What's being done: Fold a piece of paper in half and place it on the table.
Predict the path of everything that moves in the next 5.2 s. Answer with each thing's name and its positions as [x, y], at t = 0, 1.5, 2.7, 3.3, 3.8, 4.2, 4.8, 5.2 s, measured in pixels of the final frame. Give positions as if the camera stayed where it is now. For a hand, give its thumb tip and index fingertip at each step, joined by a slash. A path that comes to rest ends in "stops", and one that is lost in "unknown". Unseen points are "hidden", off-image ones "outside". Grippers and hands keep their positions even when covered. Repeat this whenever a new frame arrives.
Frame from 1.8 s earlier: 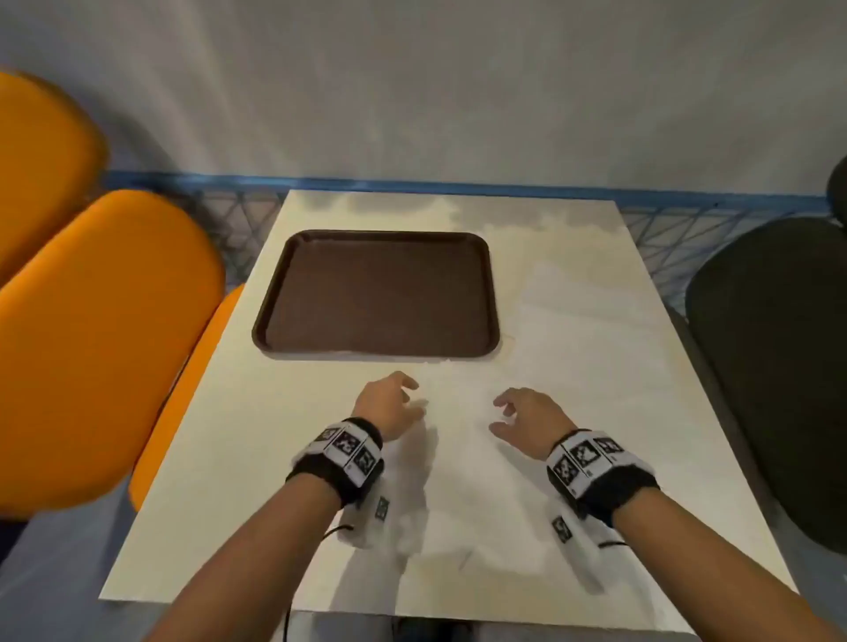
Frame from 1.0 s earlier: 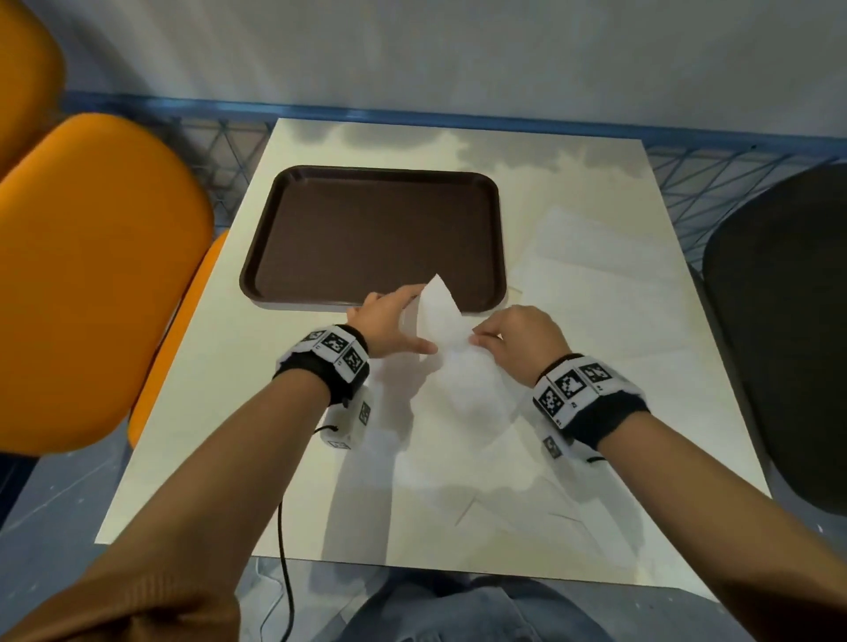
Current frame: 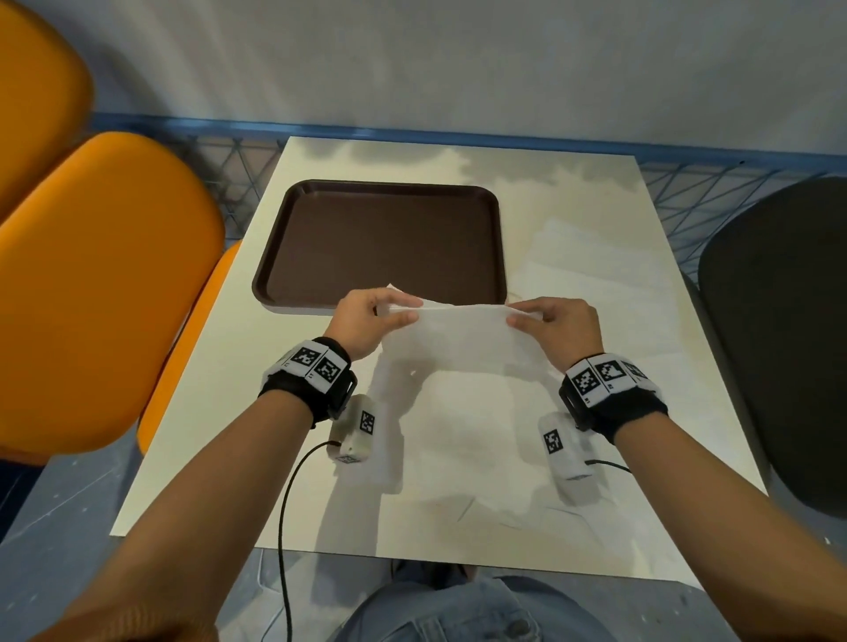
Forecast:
white paper sheet: [458, 331] [456, 393] [297, 356] stops
white paper sheet: hidden hidden [569, 331] [457, 342] [478, 338] [484, 351] [498, 337] [502, 365]
left hand: [419, 314]/[422, 301] [440, 388]/[419, 360] [328, 320]/[301, 296] [440, 345]/[452, 348] [429, 332]/[439, 327] [419, 320]/[393, 281] [441, 340]/[439, 314] [436, 352]/[424, 337]
right hand: [509, 317]/[509, 304] [472, 380]/[478, 368] [567, 338]/[576, 352] [475, 342]/[469, 341] [519, 316]/[531, 304] [527, 326]/[526, 313] [546, 306]/[549, 307] [553, 337]/[554, 323]

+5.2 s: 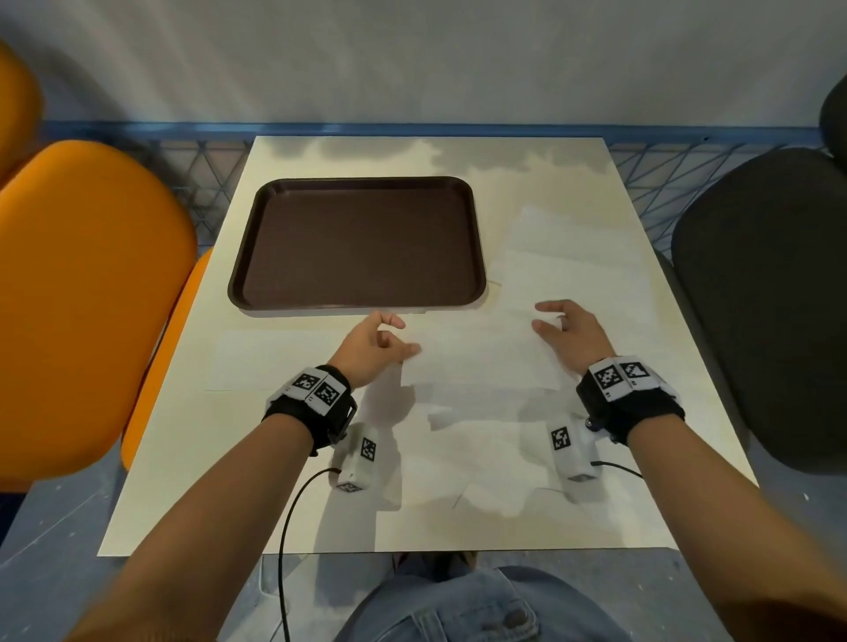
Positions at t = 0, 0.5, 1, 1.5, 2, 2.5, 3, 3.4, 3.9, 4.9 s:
white paper sheet: [479, 351] [454, 371] [442, 366] [309, 326] [258, 345] [243, 356] stops
white paper sheet: hidden hidden hidden [412, 402] [412, 402] [404, 369] [406, 313] [412, 339] [426, 360] [429, 381]
left hand: [419, 344]/[406, 330] [443, 378]/[441, 348] [435, 377]/[418, 359] [279, 316]/[279, 331] [230, 353]/[230, 365] [321, 323]/[285, 292] [370, 310]/[372, 307] [371, 314]/[370, 299] [355, 345]/[374, 338] [427, 389]/[415, 355]
right hand: [533, 321]/[534, 307] [469, 382]/[467, 341] [461, 380]/[471, 358] [429, 341]/[442, 319] [430, 346]/[438, 329] [405, 301]/[419, 315] [445, 258]/[452, 263] [442, 324]/[451, 308] [501, 338]/[466, 328] [447, 380]/[444, 353]

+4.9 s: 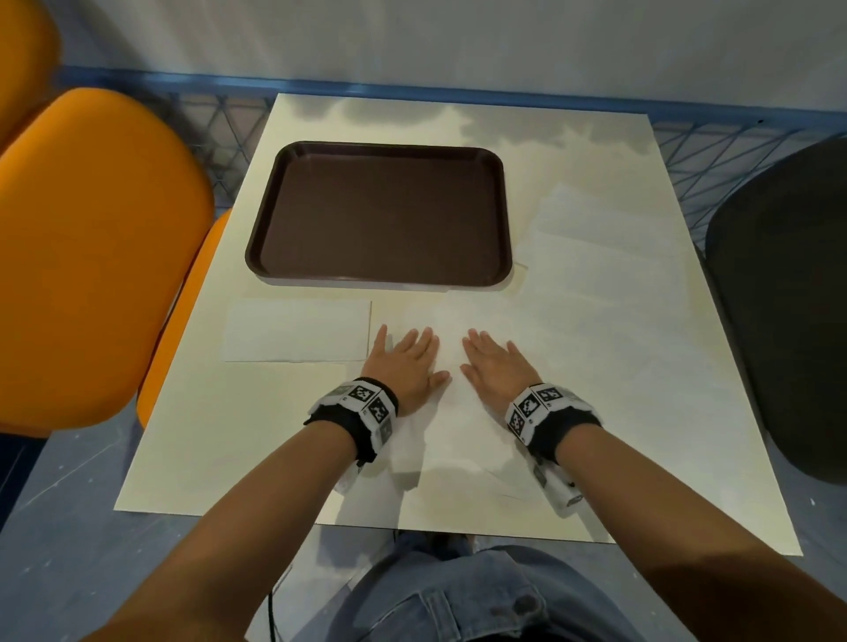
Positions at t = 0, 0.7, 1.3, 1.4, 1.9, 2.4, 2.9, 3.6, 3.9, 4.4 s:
white paper sheet: [451, 364] [357, 313] [280, 315] [263, 331] stops
white paper sheet: hidden [437, 406] [416, 372] [413, 371] [398, 316] [364, 285] [408, 299] [422, 302] [429, 296] [431, 295]
left hand: [444, 370]/[434, 335] [345, 286]/[337, 298] [265, 319]/[243, 315] [282, 304]/[245, 281] [390, 294]/[391, 300] [362, 268]/[372, 263] [364, 273]/[369, 290] [398, 286]/[382, 267] [427, 291]/[405, 262] [429, 298]/[423, 263]
right hand: [465, 363]/[464, 335] [438, 308]/[439, 293] [415, 343]/[421, 320] [408, 334]/[418, 319] [419, 245]/[432, 233] [426, 261]/[424, 271] [452, 266]/[459, 266] [459, 282]/[466, 272] [456, 272]/[460, 260] [438, 279]/[444, 266]

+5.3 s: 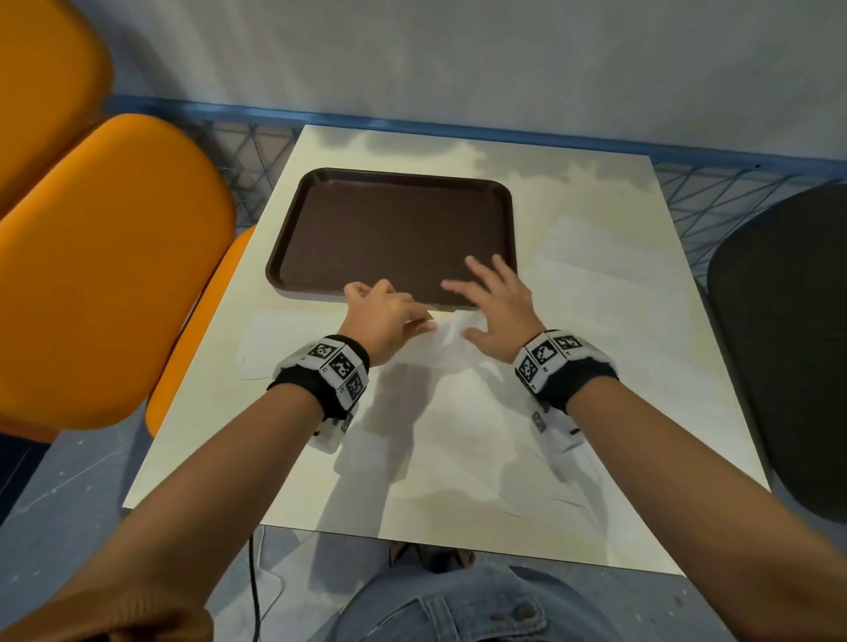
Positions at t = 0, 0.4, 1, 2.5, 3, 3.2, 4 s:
white paper sheet: [443, 344] [451, 363] [440, 370] [303, 335] stops
white paper sheet: hidden hidden hidden [441, 376] [453, 387] [451, 388] [441, 337]
left hand: [436, 319]/[426, 321] [414, 331]/[401, 352] [422, 373]/[417, 347] [377, 307]/[348, 279] [425, 358]/[409, 343] [424, 359]/[409, 346] [428, 304]/[420, 307]
right hand: [463, 327]/[446, 285] [484, 333]/[502, 349] [457, 371]/[461, 340] [412, 290]/[406, 288] [447, 337]/[449, 317] [442, 343]/[445, 314] [428, 287]/[436, 270]

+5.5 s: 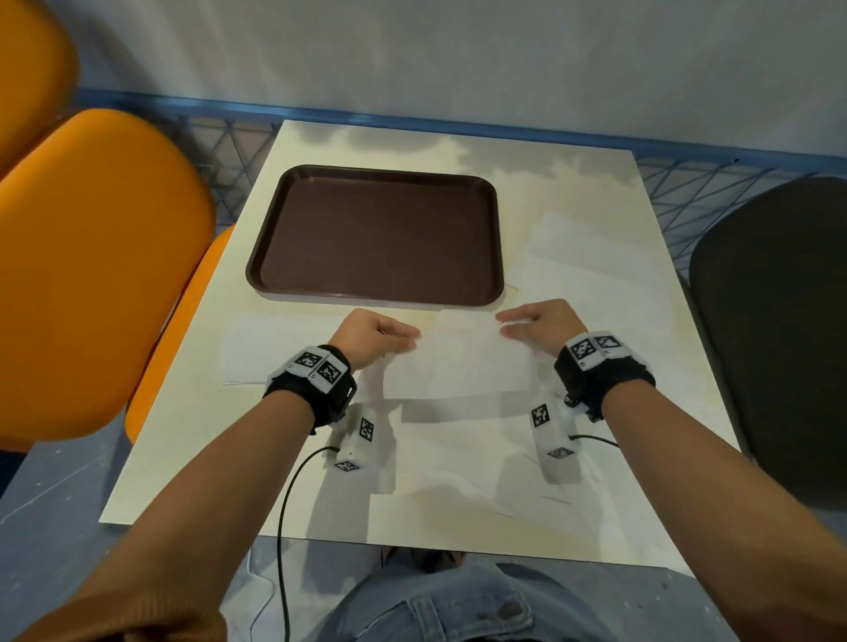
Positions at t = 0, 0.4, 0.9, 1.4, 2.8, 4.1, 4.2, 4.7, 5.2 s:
white paper sheet: [458, 361] [454, 378] [441, 373] [368, 318] [282, 348] stops
white paper sheet: hidden hidden hidden [443, 393] [416, 319] [469, 349] [464, 368] [448, 377] [417, 348]
left hand: [416, 341]/[418, 331] [424, 364]/[424, 341] [425, 371]/[419, 350] [328, 295]/[322, 300] [399, 306]/[405, 302] [416, 342]/[418, 322] [415, 364]/[418, 341] [430, 382]/[418, 354] [405, 334]/[393, 333]
right hand: [499, 324]/[498, 317] [484, 361]/[476, 330] [455, 370]/[456, 345] [462, 317]/[466, 301] [465, 278]/[466, 322] [506, 342]/[504, 319] [506, 365]/[501, 343] [462, 371]/[460, 343] [441, 336]/[445, 336]

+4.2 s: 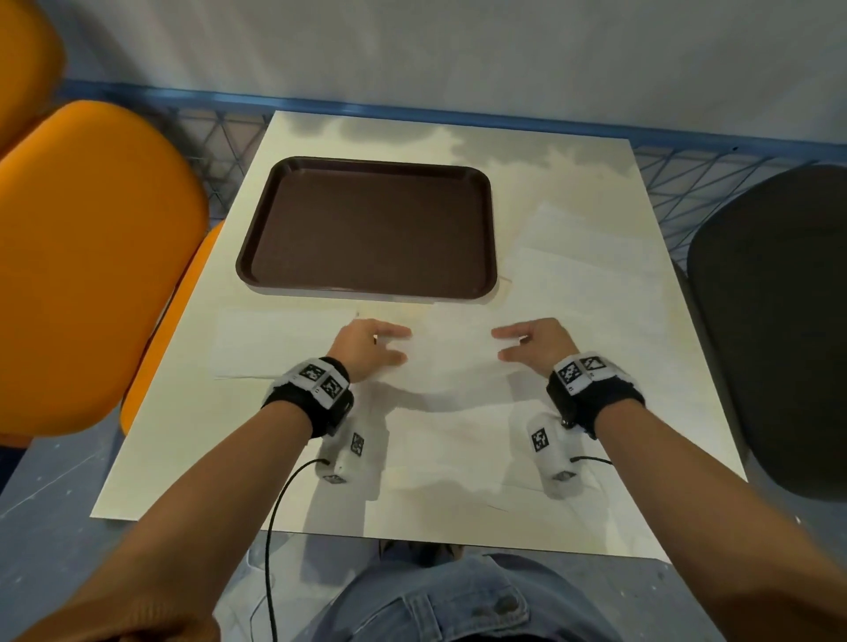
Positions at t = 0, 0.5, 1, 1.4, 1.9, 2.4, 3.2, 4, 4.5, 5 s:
white paper sheet: [450, 357] [434, 366] [398, 335] [268, 304] [246, 328] stops
white paper sheet: hidden hidden hidden [415, 379] [417, 374] [406, 310] [432, 299] [443, 376] [434, 370] [403, 335]
left hand: [406, 354]/[409, 331] [421, 372]/[410, 344] [395, 323]/[383, 322] [237, 295]/[241, 304] [290, 296]/[246, 265] [388, 301]/[383, 301] [374, 308]/[378, 298] [380, 354]/[394, 347] [411, 370]/[394, 347] [372, 316]/[366, 319]
right hand: [499, 355]/[494, 332] [454, 361]/[452, 333] [433, 325]/[437, 325] [408, 338]/[413, 306] [404, 312]/[413, 316] [412, 277]/[426, 273] [482, 287]/[473, 271] [494, 361]/[482, 350] [451, 365]/[453, 339] [418, 321]/[433, 315]

